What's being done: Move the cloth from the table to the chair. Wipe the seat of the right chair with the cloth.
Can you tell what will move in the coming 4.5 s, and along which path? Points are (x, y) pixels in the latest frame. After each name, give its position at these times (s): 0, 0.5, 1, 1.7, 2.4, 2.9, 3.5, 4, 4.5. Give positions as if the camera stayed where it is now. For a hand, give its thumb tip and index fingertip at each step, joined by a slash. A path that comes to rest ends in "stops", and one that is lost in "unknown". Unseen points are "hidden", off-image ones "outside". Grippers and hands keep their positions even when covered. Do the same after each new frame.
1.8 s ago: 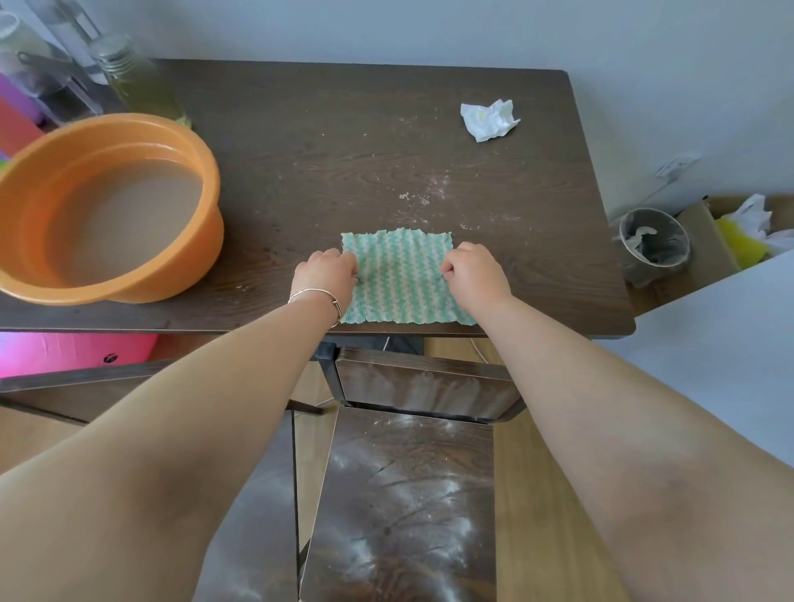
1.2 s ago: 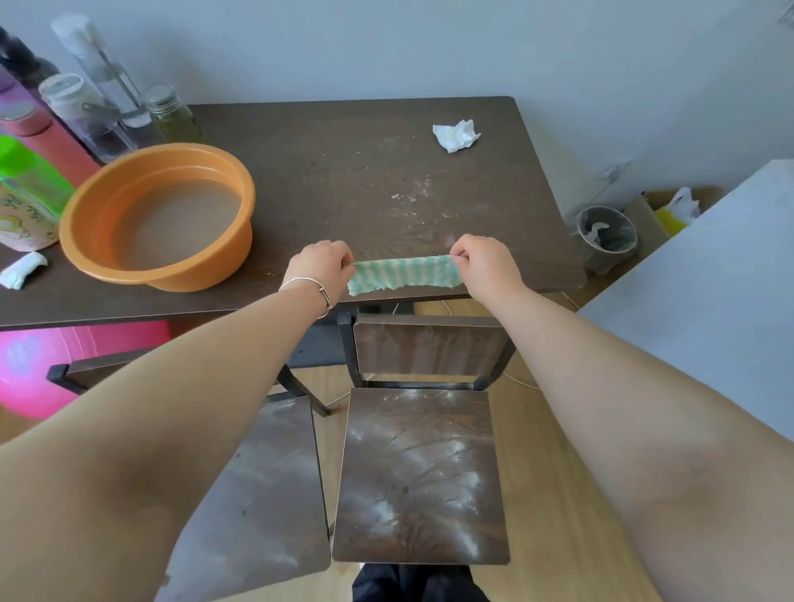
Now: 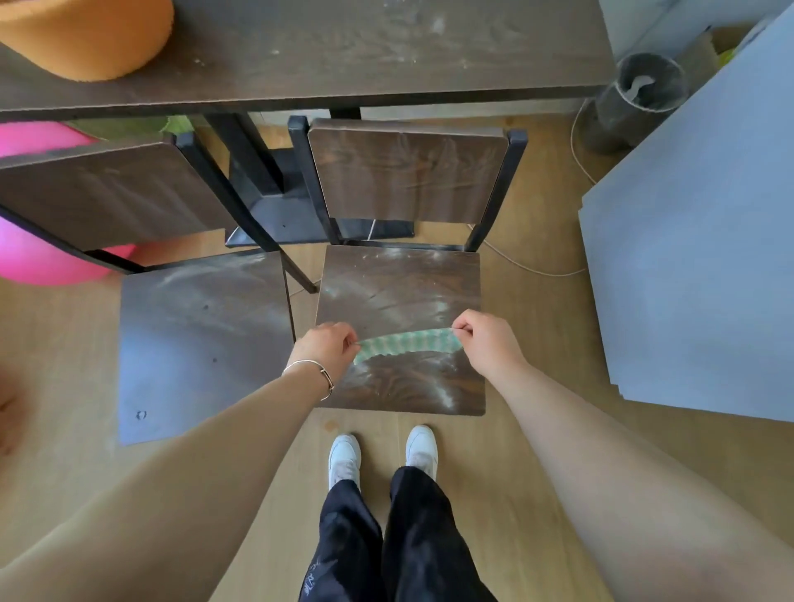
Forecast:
green and white striped cloth: (408, 343) (405, 342) (406, 334) (373, 330) (330, 260) (323, 280) (317, 380) (329, 355) (348, 252)
left hand: (353, 342)/(351, 342) (364, 334)/(363, 335) (347, 341)/(343, 321) (314, 346)/(304, 322) (301, 317)/(290, 298) (296, 320)/(284, 301) (289, 356)/(280, 335) (300, 347)/(292, 327) (313, 315)/(304, 294)
right hand: (462, 328)/(456, 333) (452, 332)/(443, 335) (445, 330)/(450, 333) (373, 337)/(373, 325) (334, 256)/(337, 256) (325, 276)/(328, 275) (319, 388)/(320, 389) (331, 361)/(333, 361) (352, 248)/(355, 247)

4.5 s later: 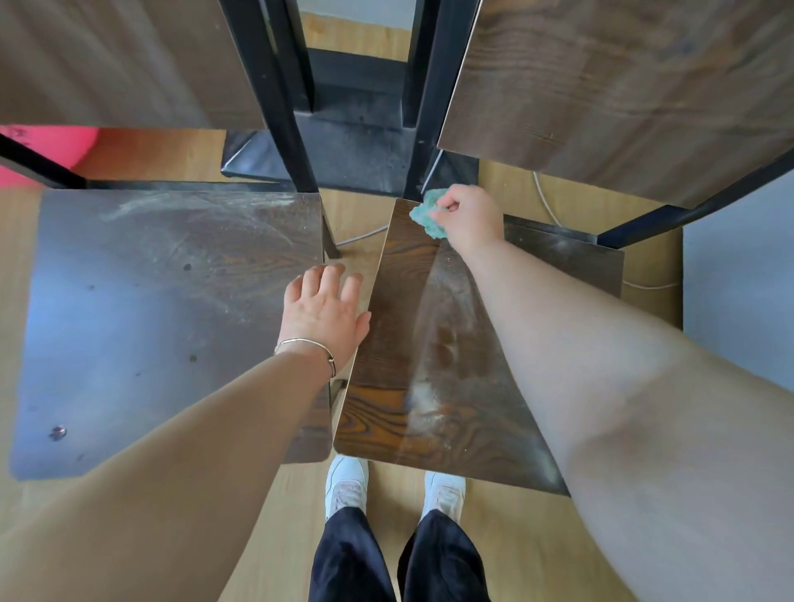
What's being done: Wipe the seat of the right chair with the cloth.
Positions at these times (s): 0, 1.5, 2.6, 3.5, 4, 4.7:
green and white striped cloth: (429, 213) (406, 432) (456, 322) (443, 449) (511, 238) (489, 344)
left hand: (366, 309)/(354, 273) (383, 395)/(375, 359) (412, 341)/(403, 304) (418, 410)/(410, 372) (456, 302)/(448, 265) (457, 368)/(451, 331)
right hand: (436, 209)/(439, 208) (411, 439)/(409, 440) (459, 325)/(465, 329) (448, 457)/(450, 455) (523, 225)/(522, 225) (490, 343)/(494, 348)

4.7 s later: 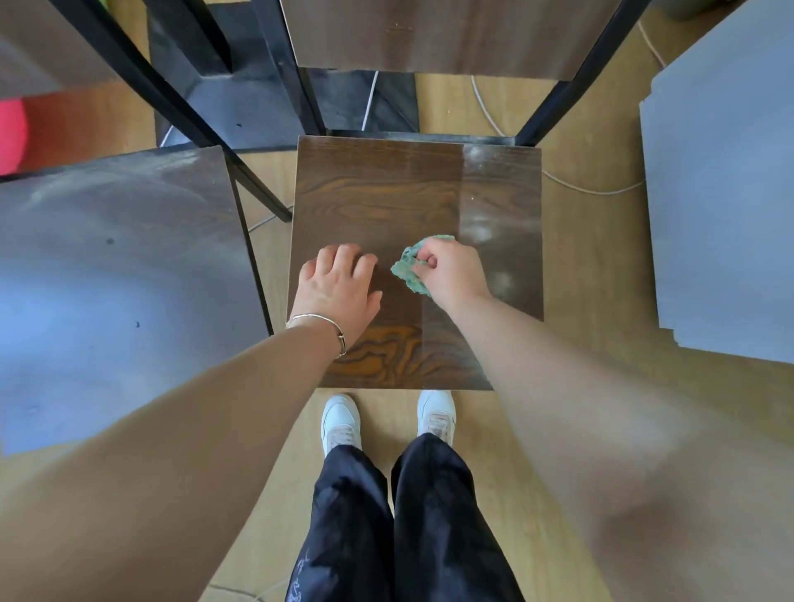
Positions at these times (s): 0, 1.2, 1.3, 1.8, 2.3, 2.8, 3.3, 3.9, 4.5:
green and white striped cloth: (414, 264) (460, 231) (462, 184) (456, 162) (456, 313) (455, 389) (501, 230) (498, 172) (493, 340)
left hand: (378, 290)/(368, 256) (404, 294)/(395, 262) (410, 268)/(399, 236) (414, 235)/(404, 206) (410, 303)/(401, 271) (417, 364)/(409, 330) (447, 277)/(436, 242) (458, 243)/(446, 213) (458, 331)/(448, 297)
right hand: (415, 264)/(420, 267) (468, 225)/(470, 224) (474, 171)/(475, 171) (467, 150)/(472, 150) (460, 316)/(465, 318) (462, 396)/(459, 393) (512, 224)/(515, 225) (505, 170)/(508, 170) (501, 347)/(502, 348)

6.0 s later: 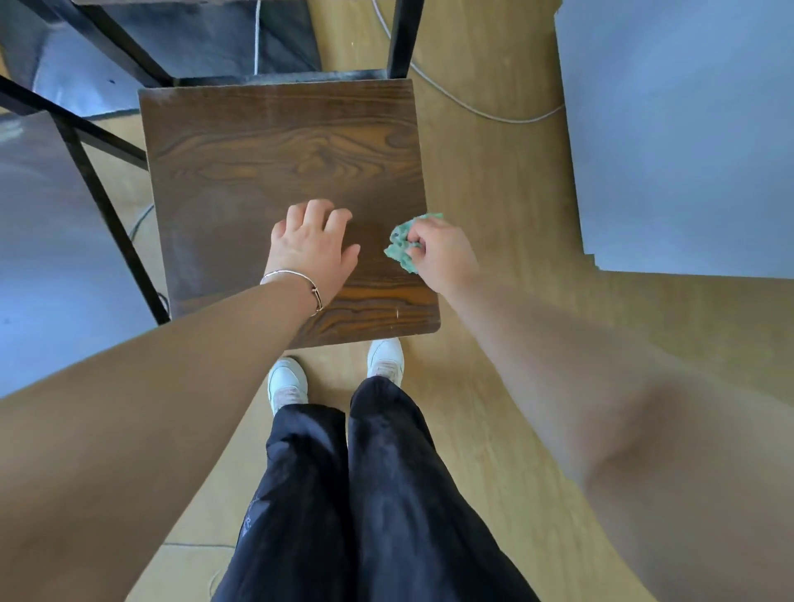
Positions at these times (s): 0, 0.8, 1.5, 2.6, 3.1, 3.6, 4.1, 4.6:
green and white striped cloth: (404, 242) (409, 315) (339, 316) (195, 336) (285, 194) (254, 278) (248, 359) (312, 246)
left hand: (354, 246)/(344, 215) (317, 316)/(310, 285) (199, 330)/(190, 301) (131, 344)/(121, 317) (176, 268)/(163, 239) (169, 291)/(157, 262) (177, 317)/(166, 289) (216, 278)/(201, 247)
right hand: (417, 246)/(417, 247) (422, 311)/(420, 311) (349, 317)/(351, 315) (208, 335)/(209, 331) (291, 180)/(297, 178) (262, 277)/(265, 276) (257, 361)/(256, 360) (310, 247)/(321, 240)

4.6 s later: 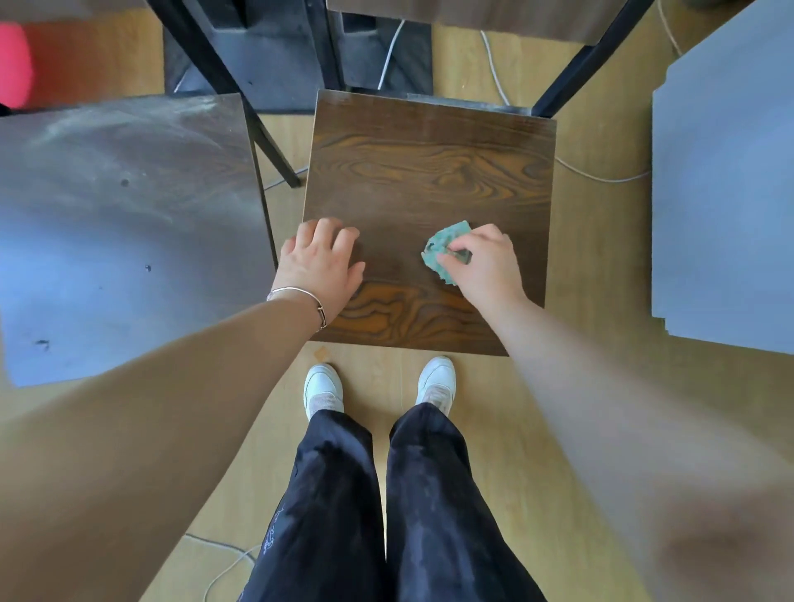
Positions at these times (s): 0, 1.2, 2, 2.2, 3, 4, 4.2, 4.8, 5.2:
green and white striped cloth: (443, 251) (474, 251) (471, 166) (459, 217) (412, 232) (322, 99) (325, 104) (352, 352) (384, 282)
left hand: (359, 262)/(349, 232) (445, 239)/(426, 233) (398, 180)/(401, 172) (393, 231)/(400, 226) (358, 251)/(350, 230) (284, 166)/(272, 145) (277, 181)/(264, 160) (296, 256)/(288, 235) (319, 249)/(309, 229)
right hand: (444, 251)/(451, 247) (528, 248)/(522, 248) (539, 174)/(535, 168) (529, 236)/(521, 232) (426, 230)/(419, 224) (328, 88)/(331, 77) (328, 97)/(333, 89) (370, 370)/(369, 372) (402, 290)/(392, 285)

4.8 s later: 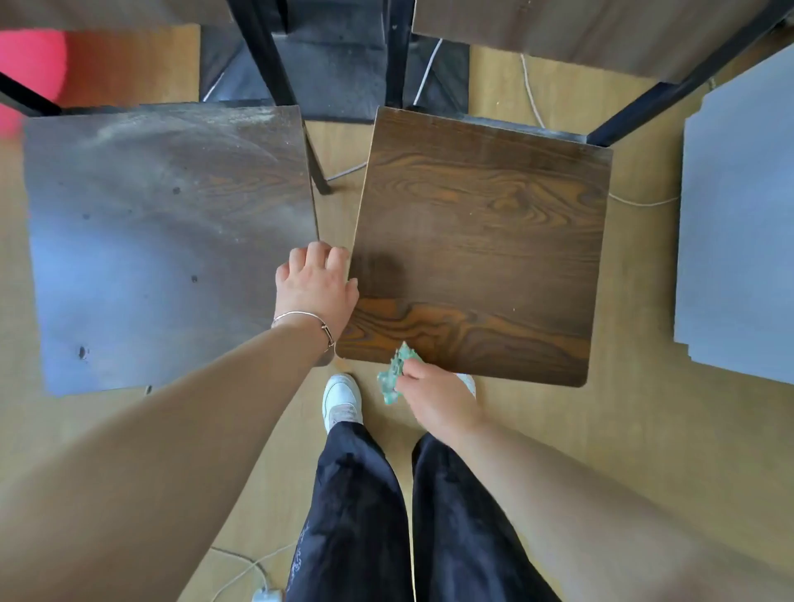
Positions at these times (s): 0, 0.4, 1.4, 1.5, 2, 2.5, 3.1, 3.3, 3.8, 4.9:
green and white striped cloth: (396, 374) (443, 309) (435, 346) (440, 348) (550, 274) (404, 363) (449, 300) (372, 318) (406, 309) (409, 119)
left hand: (350, 276)/(341, 253) (374, 270)/(364, 249) (416, 300)/(407, 277) (420, 304)/(410, 280) (408, 309)/(397, 287) (378, 313)/(376, 289) (339, 268)/(336, 245) (317, 281)/(313, 259) (321, 275)/(317, 252) (355, 184)/(347, 163)
right hand: (414, 394)/(413, 395) (462, 318)/(452, 312) (448, 364)/(441, 348) (458, 355)/(449, 347) (558, 283)/(566, 270) (410, 377)/(407, 376) (447, 316)/(449, 309) (380, 342)/(376, 334) (411, 329)/(410, 318) (413, 125)/(416, 111)

